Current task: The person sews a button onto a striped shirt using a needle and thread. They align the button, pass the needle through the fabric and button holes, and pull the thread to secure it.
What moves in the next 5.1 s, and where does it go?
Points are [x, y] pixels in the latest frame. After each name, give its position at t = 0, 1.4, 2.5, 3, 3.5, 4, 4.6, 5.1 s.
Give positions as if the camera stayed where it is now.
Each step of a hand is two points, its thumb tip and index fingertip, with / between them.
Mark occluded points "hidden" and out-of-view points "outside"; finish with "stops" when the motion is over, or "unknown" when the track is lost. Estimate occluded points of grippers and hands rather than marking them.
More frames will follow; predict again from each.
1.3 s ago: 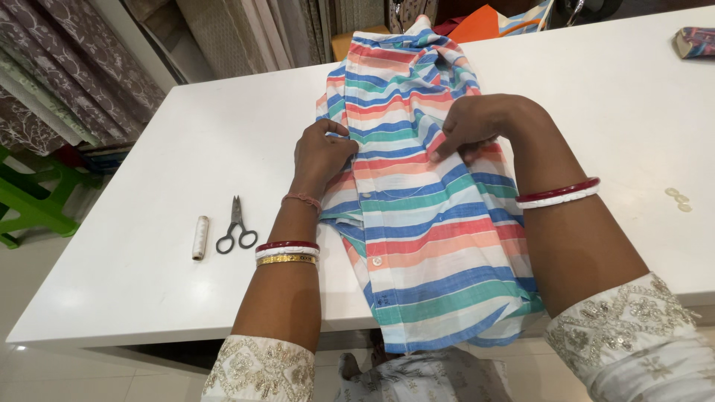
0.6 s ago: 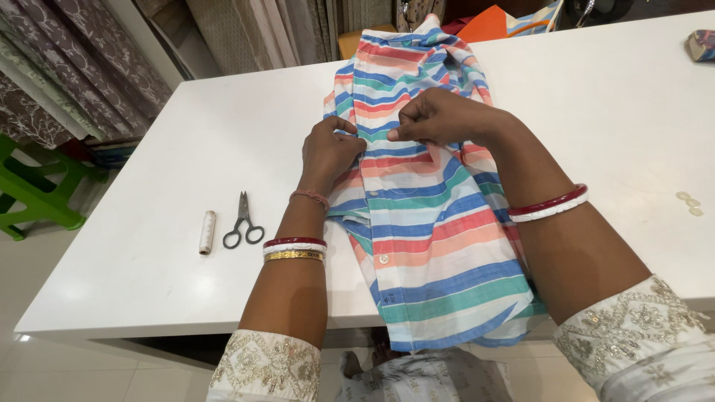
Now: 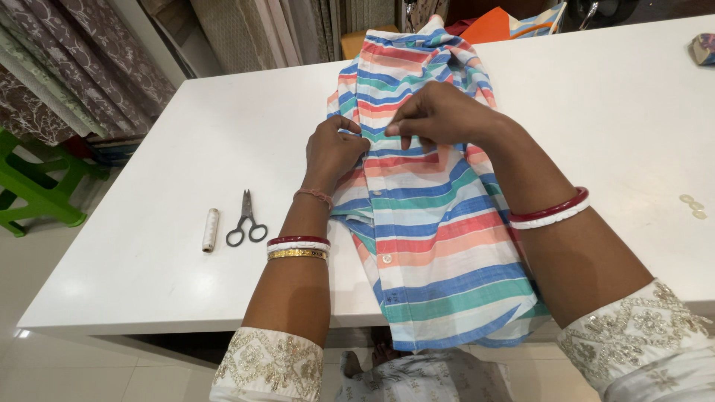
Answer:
needle with white thread: [388, 131] [397, 141] [377, 140] [377, 140] [375, 143] [375, 141] [372, 140] [369, 138]
right hand: [395, 137]/[395, 139] [404, 154]/[423, 163] [387, 146]/[386, 140] [385, 147]/[383, 141] [384, 145]/[380, 143] [382, 144]/[381, 142] [379, 143]/[380, 142] [374, 137]/[377, 138]

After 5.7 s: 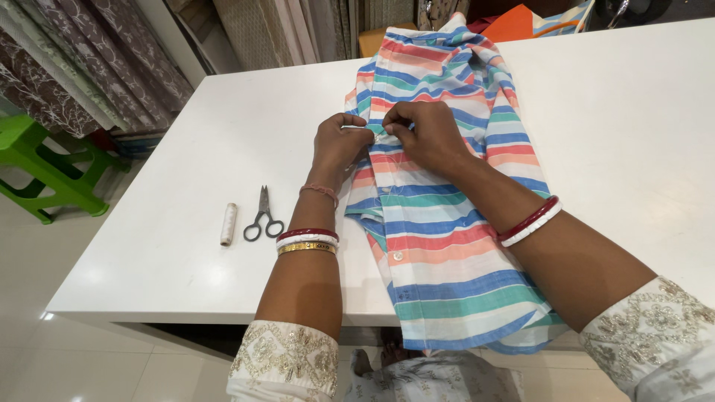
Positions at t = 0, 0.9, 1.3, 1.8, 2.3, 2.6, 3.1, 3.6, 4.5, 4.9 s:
right hand: [388, 127]/[386, 123] [392, 142]/[388, 138] [386, 139]/[385, 129] [386, 136]/[384, 130] [383, 139]/[379, 132] [384, 133]/[380, 127] [388, 132]/[381, 129] [383, 131]/[380, 126] [391, 119]/[385, 113] [389, 129]/[385, 124]

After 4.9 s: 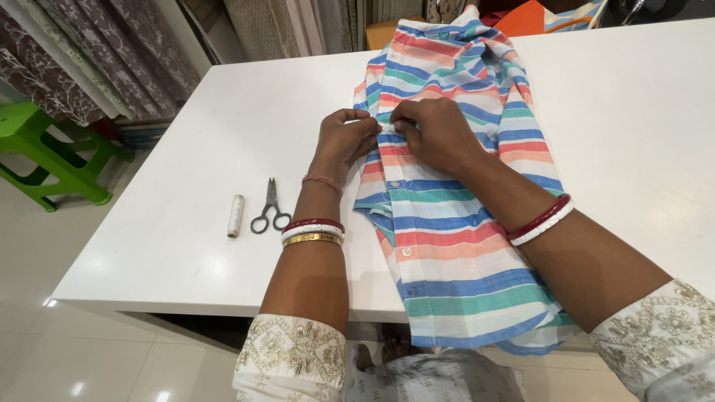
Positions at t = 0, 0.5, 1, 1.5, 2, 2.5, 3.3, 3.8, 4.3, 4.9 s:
needle with white thread: [391, 124] [389, 125] [384, 127] [385, 126] [390, 124] [391, 122] [400, 108] [397, 108] [474, 47] [402, 96]
left hand: [375, 122]/[369, 115] [377, 124]/[370, 115] [380, 130]/[370, 114] [380, 125]/[369, 112] [382, 122]/[372, 109] [382, 123]/[372, 106] [395, 135]/[399, 102] [401, 133]/[406, 106] [400, 125]/[390, 99] [393, 124]/[382, 98]
right hand: [398, 124]/[395, 119] [397, 128]/[395, 126] [400, 132]/[395, 133] [393, 131]/[393, 120] [392, 122]/[390, 120] [396, 120]/[394, 118] [404, 100]/[393, 117] [398, 110]/[390, 116] [481, 46]/[476, 51] [411, 101]/[412, 96]

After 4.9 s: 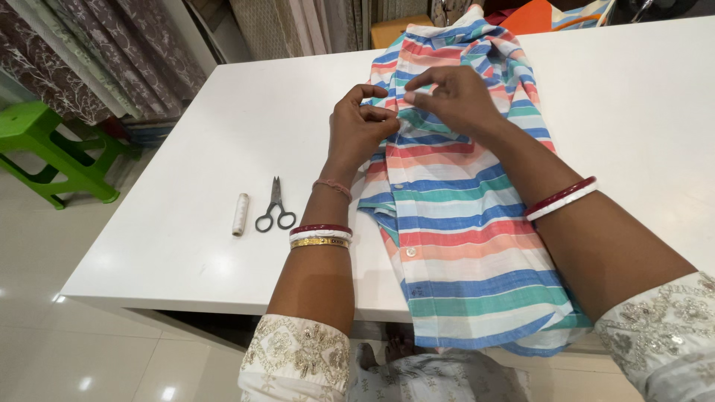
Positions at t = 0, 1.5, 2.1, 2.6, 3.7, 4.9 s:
small white button: hidden hidden hidden [411, 119] [424, 123] [430, 128]
needle with white thread: [407, 94] [429, 66] [396, 126] [415, 117] [427, 119] [465, 23]
left hand: [398, 123]/[387, 96] [399, 125]/[388, 98] [393, 118]/[383, 99] [400, 123]/[397, 95] [425, 126]/[420, 131] [428, 130]/[418, 117]
right hand: [416, 99]/[418, 94] [433, 75]/[435, 68] [398, 137]/[411, 118] [420, 118]/[421, 122] [432, 122]/[434, 119] [480, 35]/[467, 39]

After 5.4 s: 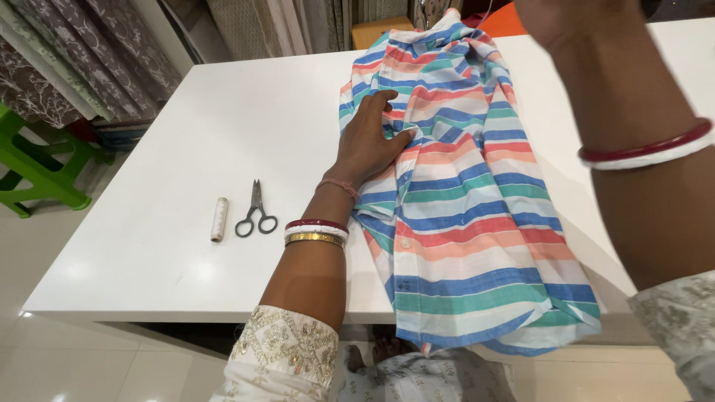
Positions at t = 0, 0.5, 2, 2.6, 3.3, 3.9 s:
needle with white thread: [512, 38] [621, 57] [419, 133] [419, 136] [440, 126] [418, 139]
left hand: [413, 135]/[394, 97] [409, 135]/[398, 106] [415, 137]/[409, 128] [410, 134]/[405, 129] [413, 147]/[409, 132] [402, 150]/[401, 136]

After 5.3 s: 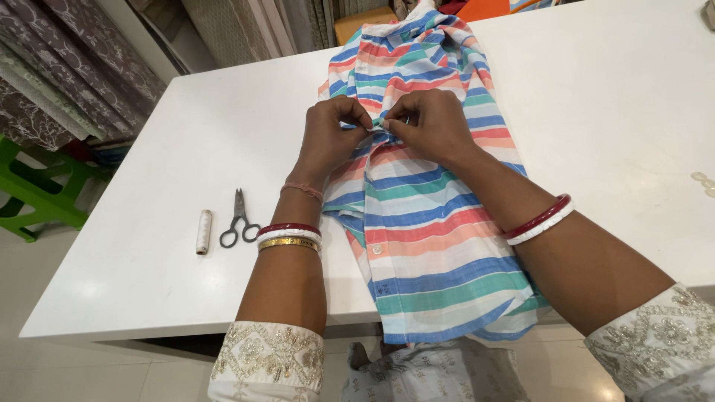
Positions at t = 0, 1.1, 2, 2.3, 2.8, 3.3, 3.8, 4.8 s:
needle with white thread: [382, 125] [382, 124] [391, 111] [391, 127] [391, 128] [391, 126] [391, 125] [385, 121]
left hand: [365, 131]/[367, 126] [383, 129]/[379, 119] [378, 124]/[375, 130] [378, 126]/[377, 130] [376, 124]/[377, 127] [377, 122]/[377, 127] [380, 125]/[379, 124] [382, 126]/[379, 117]
right hand: [389, 125]/[391, 118] [384, 128]/[389, 122] [400, 108]/[393, 99] [400, 129]/[396, 121] [399, 131]/[397, 123] [402, 129]/[399, 123] [401, 128]/[398, 123] [382, 127]/[394, 117]

